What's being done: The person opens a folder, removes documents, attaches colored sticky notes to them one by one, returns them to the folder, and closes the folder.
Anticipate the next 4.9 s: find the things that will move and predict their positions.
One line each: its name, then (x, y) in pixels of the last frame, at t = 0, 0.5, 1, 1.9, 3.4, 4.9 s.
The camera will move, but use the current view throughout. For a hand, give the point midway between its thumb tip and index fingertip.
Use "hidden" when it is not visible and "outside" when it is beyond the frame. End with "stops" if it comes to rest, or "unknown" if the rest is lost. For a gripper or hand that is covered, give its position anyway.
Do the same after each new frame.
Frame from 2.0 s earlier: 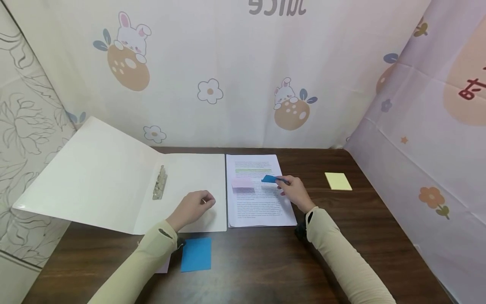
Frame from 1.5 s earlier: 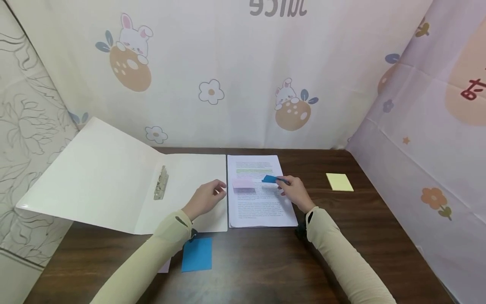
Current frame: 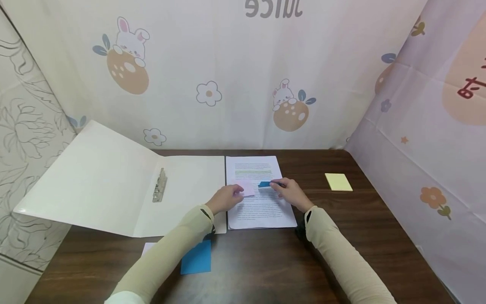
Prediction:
left hand: (250, 195) (250, 198) (250, 197) (250, 198) (263, 192) (263, 189)
right hand: (279, 185) (275, 185) (276, 189) (273, 183) (273, 193) (274, 188)

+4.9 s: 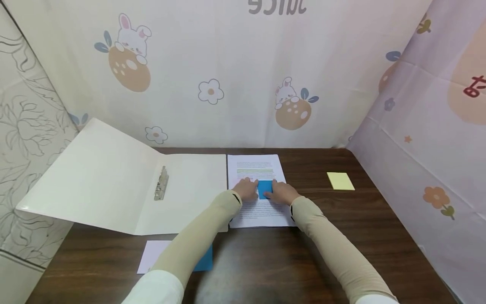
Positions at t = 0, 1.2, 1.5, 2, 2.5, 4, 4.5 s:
left hand: (265, 188) (266, 188) (268, 191) (267, 190) (267, 191) (266, 216) (258, 209)
right hand: (276, 187) (282, 187) (274, 189) (280, 189) (279, 191) (302, 195) (297, 197)

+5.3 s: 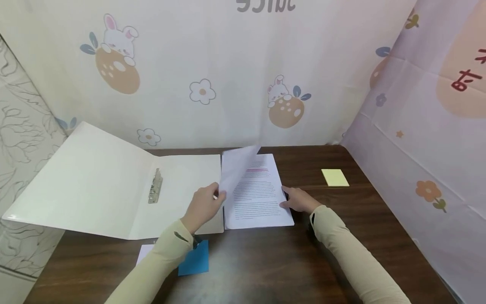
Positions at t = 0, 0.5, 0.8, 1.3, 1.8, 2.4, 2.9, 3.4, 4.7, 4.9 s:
printed sheet with green highlighting: (236, 167) (207, 167) (192, 170) (190, 176) stops
left hand: (230, 196) (200, 200) (184, 203) (181, 208) (198, 200) (218, 198) (238, 209) (239, 217) stops
right hand: (289, 197) (289, 197) (289, 196) (289, 197) (289, 197) (289, 197) (289, 197) (289, 197) (333, 174) (341, 176)

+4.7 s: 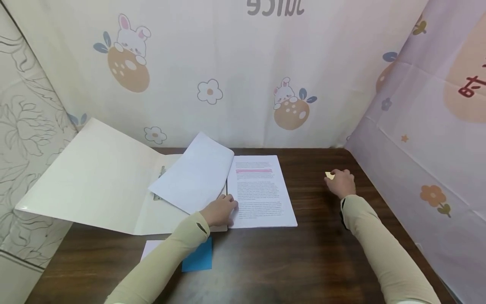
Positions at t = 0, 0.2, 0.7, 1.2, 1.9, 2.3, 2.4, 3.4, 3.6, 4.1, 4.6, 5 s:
yellow sticky note pad: (333, 177) (335, 178) (337, 180) (335, 184) (335, 186) (331, 185) (331, 184) (312, 181) (308, 181) (298, 182) (286, 183) (277, 188)
left hand: (242, 217) (242, 217) (242, 217) (242, 217) (242, 217) (242, 217) (242, 217) (243, 212) (243, 212) (243, 211) (245, 209) (250, 204)
right hand: (338, 176) (345, 179) (343, 186) (347, 188) (349, 189) (349, 182) (348, 181) (327, 179) (323, 180) (313, 180) (301, 181) (293, 184)

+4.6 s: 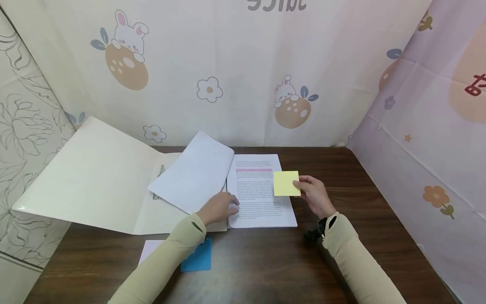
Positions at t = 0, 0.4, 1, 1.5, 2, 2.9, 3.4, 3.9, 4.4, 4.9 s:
yellow sticky note pad: (286, 183) (277, 188) (264, 194) (256, 196) (256, 198) (253, 204) (256, 207) (258, 213) (254, 210) (244, 204)
single yellow sticky note: hidden hidden hidden hidden hidden (256, 201) (262, 197) (266, 194) (282, 183) (282, 185)
left hand: (245, 209) (250, 204) (256, 192) (257, 191) (257, 191) (257, 191) (260, 192) (262, 207) (257, 209) (247, 199)
right hand: (302, 180) (293, 184) (281, 190) (273, 192) (267, 194) (259, 205) (267, 199) (272, 196) (287, 183) (288, 189)

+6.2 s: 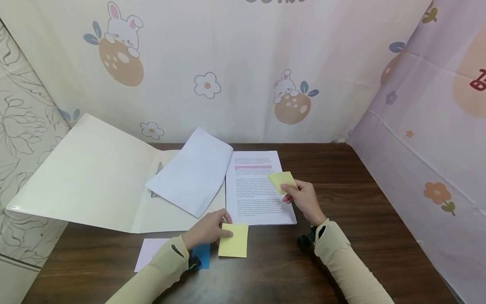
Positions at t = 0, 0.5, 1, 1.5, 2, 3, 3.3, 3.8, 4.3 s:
yellow sticky note pad: (233, 241) (230, 246) (223, 248) stops
single yellow sticky note: (283, 182) (281, 184) (283, 181) (281, 183) (276, 185) (257, 192) (254, 194) stops
left hand: (238, 233) (234, 238) (225, 239) (231, 236) (239, 219) (254, 204) (257, 196) stops
right hand: (290, 187) (290, 188) (292, 186) (291, 189) (286, 188) (271, 196) (268, 198) (265, 201) (270, 198)

